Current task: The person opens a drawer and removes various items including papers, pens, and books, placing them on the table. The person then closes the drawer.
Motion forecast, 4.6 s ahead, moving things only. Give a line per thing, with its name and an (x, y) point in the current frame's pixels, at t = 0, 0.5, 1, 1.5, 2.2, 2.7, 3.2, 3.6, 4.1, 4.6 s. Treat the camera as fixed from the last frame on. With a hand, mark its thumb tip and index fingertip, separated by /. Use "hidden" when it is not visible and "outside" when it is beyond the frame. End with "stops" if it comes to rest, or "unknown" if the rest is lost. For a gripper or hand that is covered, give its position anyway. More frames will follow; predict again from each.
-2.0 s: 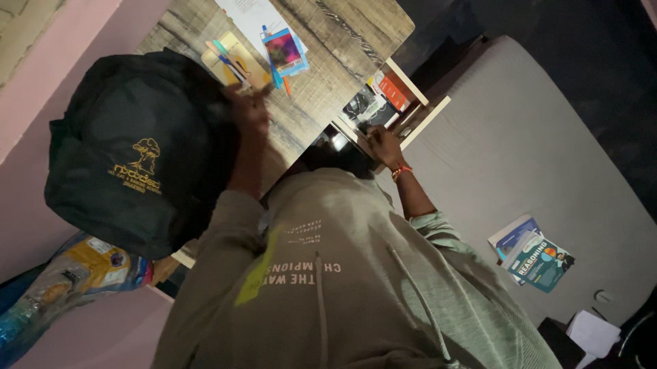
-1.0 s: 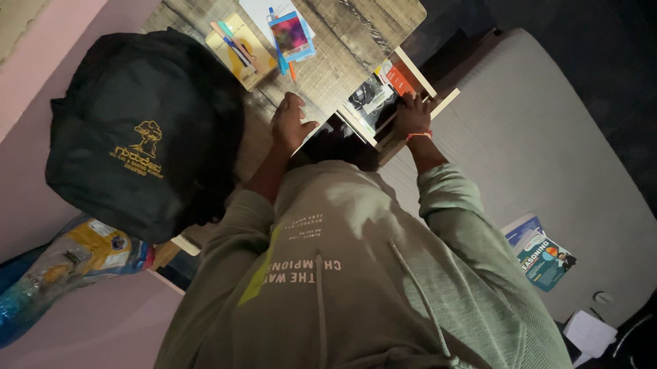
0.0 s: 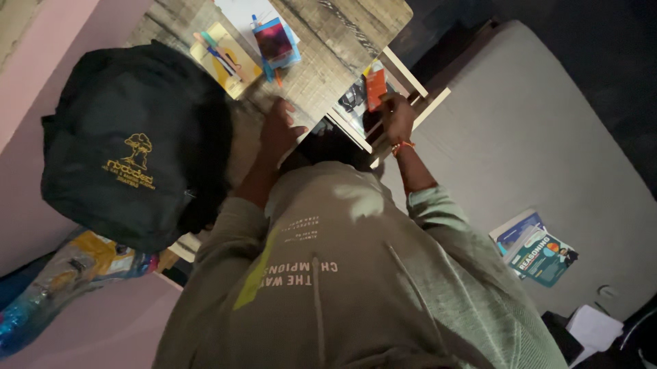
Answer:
orange card: (376, 88) (344, 89) (257, 64) (222, 52) stops
white paper slips: hidden hidden hidden hidden hidden (378, 93) (371, 84) (349, 81) (327, 89) (269, 35)
left hand: (306, 133)/(290, 112) (325, 108)/(326, 109) (269, 79)/(271, 79) (299, 98)/(296, 95) (301, 113)/(305, 105) (302, 113)/(305, 105) (312, 108)/(308, 106) (327, 95)/(328, 82) (316, 95)/(309, 93) (264, 52)/(261, 51)
right hand: (384, 105)/(384, 102) (359, 103)/(361, 92) (363, 123)/(363, 120) (371, 122)/(371, 120) (372, 98)/(376, 81) (386, 93)/(383, 82) (382, 94)/(393, 81) (360, 91)/(363, 81) (344, 99)/(350, 87) (371, 120)/(374, 113)

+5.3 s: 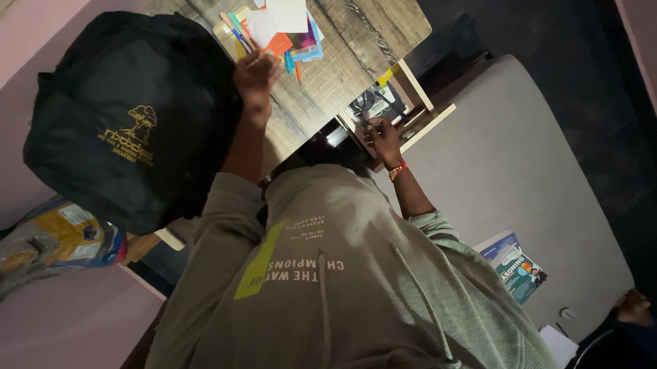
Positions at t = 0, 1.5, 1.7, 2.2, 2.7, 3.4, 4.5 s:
left hand: (269, 50)/(269, 59) (319, 123)/(312, 100) stops
right hand: (369, 127)/(371, 122) (369, 114)/(374, 100) (373, 112)/(382, 96) (380, 125)/(382, 120) (369, 132)/(371, 132) (367, 138)/(364, 129) (371, 137)/(372, 132)

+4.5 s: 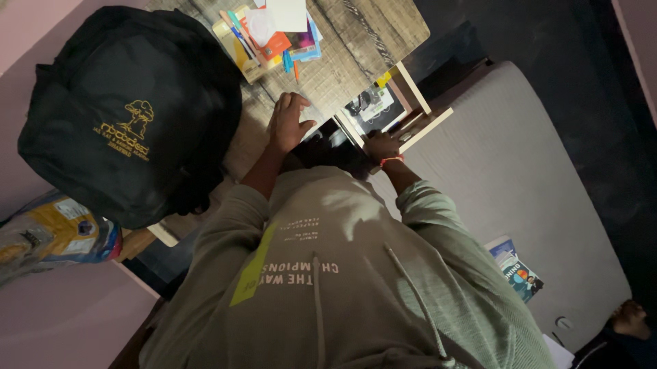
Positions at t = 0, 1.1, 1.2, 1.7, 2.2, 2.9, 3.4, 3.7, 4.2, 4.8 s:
yellow card: (384, 79) (384, 79) (384, 79) (384, 79) (384, 79) (384, 79) (385, 79) (376, 99) (338, 89) (271, 28)
left hand: (314, 125)/(307, 103) (314, 124)/(306, 104) (313, 124)/(306, 104) (312, 124)/(306, 104) (310, 125)/(305, 106) (310, 124)/(307, 107) (309, 124)/(305, 109) (310, 121)/(305, 107) (309, 93)/(320, 101) (281, 62)/(276, 50)
right hand: (367, 142)/(368, 137) (365, 138)/(363, 135) (367, 143)/(371, 139) (364, 142)/(372, 138) (361, 144)/(369, 135) (367, 117)/(374, 97) (375, 105)/(379, 100) (386, 99)/(393, 94) (361, 104)/(361, 99) (342, 126)/(341, 121)

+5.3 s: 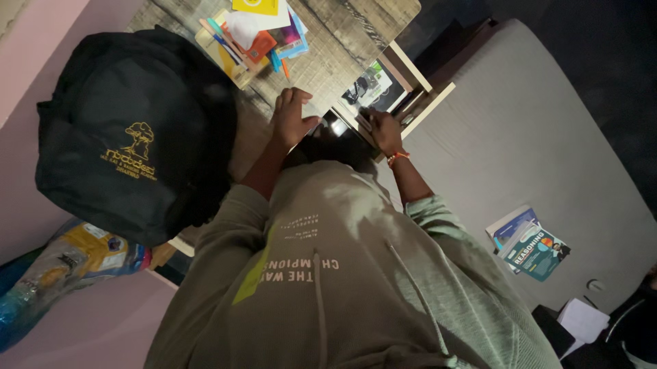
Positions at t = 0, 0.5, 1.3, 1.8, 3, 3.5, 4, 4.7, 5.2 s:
clear bag with black cable: (357, 90) (357, 90) (357, 90) (358, 96) (287, 74) (265, 36) (264, 30) stops
left hand: (316, 120)/(309, 98) (317, 125)/(312, 96) (319, 125)/(314, 97) (319, 124)/(312, 96) (292, 79)/(289, 75) (258, 50)/(265, 49) (298, 105)/(296, 96) (303, 102)/(297, 97) (306, 114)/(303, 101)
right hand: (371, 117)/(369, 112) (368, 129)/(371, 124) (369, 114)/(369, 100) (364, 119)/(361, 109) (361, 99)/(368, 85) (369, 115)/(374, 105) (371, 131)/(374, 129) (366, 134)/(370, 127) (365, 131)/(374, 121)

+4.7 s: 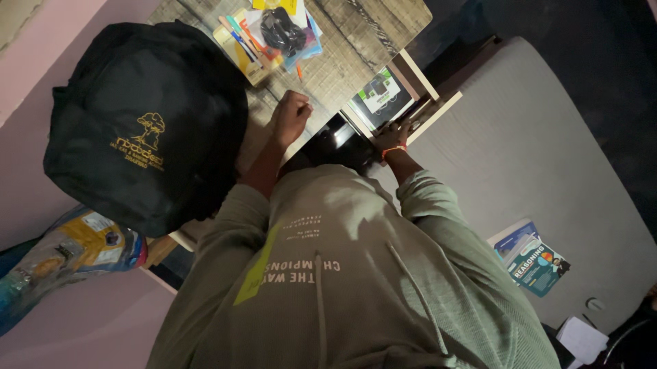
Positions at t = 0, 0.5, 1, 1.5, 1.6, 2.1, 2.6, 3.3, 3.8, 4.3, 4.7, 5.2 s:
left hand: (312, 105)/(306, 99) (314, 117)/(312, 103) (313, 118)/(311, 104) stops
right hand: (371, 139)/(376, 133) (370, 137)/(380, 127) (381, 131)/(388, 119) (381, 133)/(386, 125) (381, 131)/(387, 124) (372, 136)/(376, 124) (385, 124)/(391, 119) (371, 138)/(369, 131) (371, 135)/(377, 132) (369, 133)/(377, 127) (386, 123)/(387, 122) (390, 97)/(394, 89)

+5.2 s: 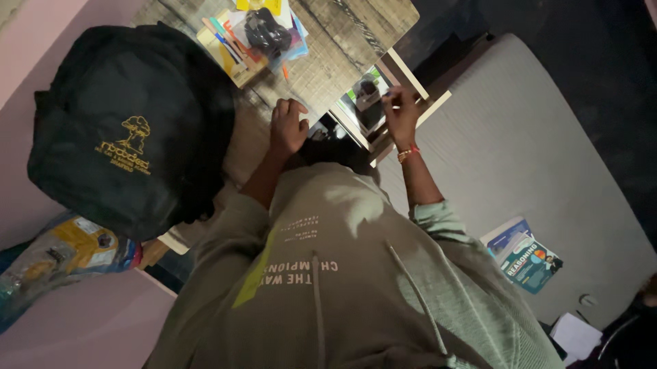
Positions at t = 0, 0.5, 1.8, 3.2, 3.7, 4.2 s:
dark blue pen: (378, 97) (330, 79) (305, 25) (316, 23) stops
left hand: (304, 123)/(302, 111) (329, 99)/(332, 93) (307, 124)/(289, 88) stops
right hand: (384, 98)/(388, 90) (357, 102)/(359, 99) (330, 52)/(326, 50) (370, 110)/(366, 107) (372, 93)/(369, 99) (376, 106)/(376, 109)

